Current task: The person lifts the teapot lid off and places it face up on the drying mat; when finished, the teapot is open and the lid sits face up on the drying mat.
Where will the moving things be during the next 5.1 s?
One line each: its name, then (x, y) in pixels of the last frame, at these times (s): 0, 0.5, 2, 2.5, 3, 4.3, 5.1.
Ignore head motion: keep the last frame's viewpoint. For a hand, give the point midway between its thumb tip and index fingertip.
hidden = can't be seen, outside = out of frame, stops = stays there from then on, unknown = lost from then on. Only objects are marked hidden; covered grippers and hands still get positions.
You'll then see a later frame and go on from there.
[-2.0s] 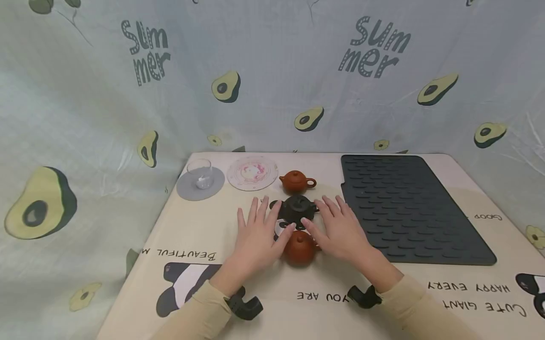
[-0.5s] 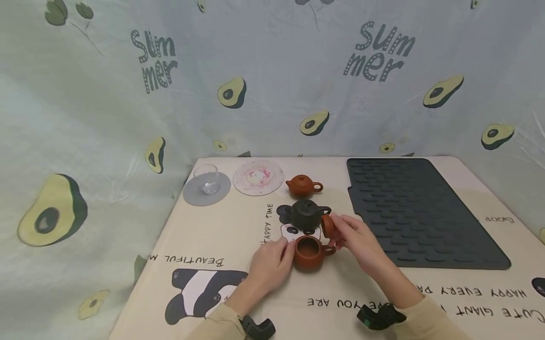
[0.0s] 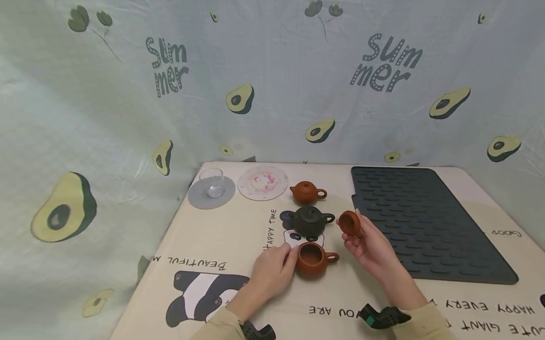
reddish-brown clay teapot lid: (348, 223) (347, 226) (457, 204) stops
left hand: (290, 255) (289, 256) (291, 255) (291, 255) (290, 254) (276, 220) (285, 217)
right hand: (348, 214) (350, 217) (455, 207) (460, 211) (461, 203) (338, 203) (306, 213)

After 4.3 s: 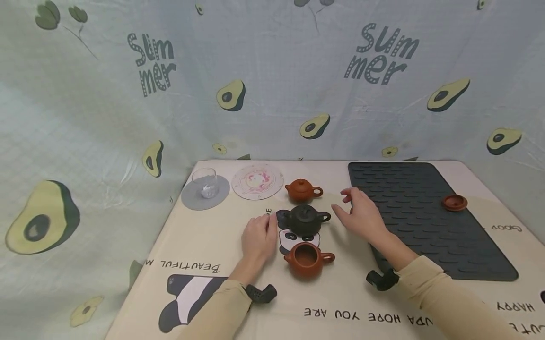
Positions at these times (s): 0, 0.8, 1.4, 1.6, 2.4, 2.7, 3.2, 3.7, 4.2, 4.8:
dark green teapot lid: (304, 213) (298, 215) (301, 214) (302, 215) (326, 193) (343, 188) (370, 185) (414, 190) (424, 196) (420, 197)
left hand: (271, 220) (281, 216) stops
right hand: (334, 201) (302, 212) (301, 213) (300, 213) (326, 193) (343, 184) (373, 180) (421, 181) (416, 186) (418, 194)

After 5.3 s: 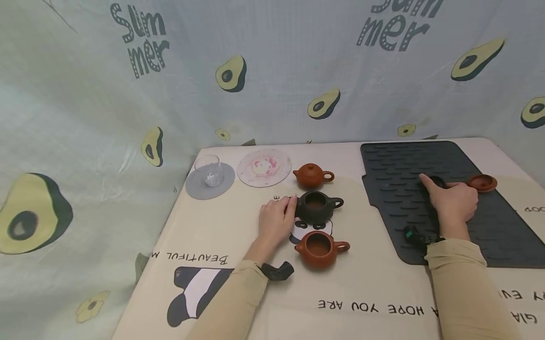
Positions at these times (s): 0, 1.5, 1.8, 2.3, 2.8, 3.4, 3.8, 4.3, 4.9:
orange-brown clay teapot lid: (310, 170) (310, 170) (310, 170) (308, 173) (308, 172) (310, 168) (329, 168) (348, 173) (356, 174)
left hand: (291, 202) (290, 195) (289, 180) stops
right hand: (435, 181) (319, 167) (312, 169) (308, 168) (307, 169) (311, 166) (332, 165) (350, 171) (358, 170)

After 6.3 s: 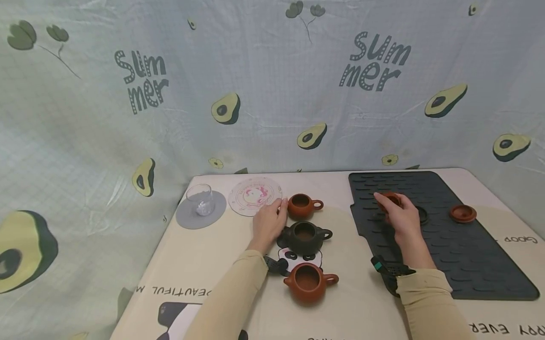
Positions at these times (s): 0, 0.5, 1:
orange-brown clay teapot lid: (388, 200) (380, 208) hidden
right hand: (378, 194) (371, 209) unknown

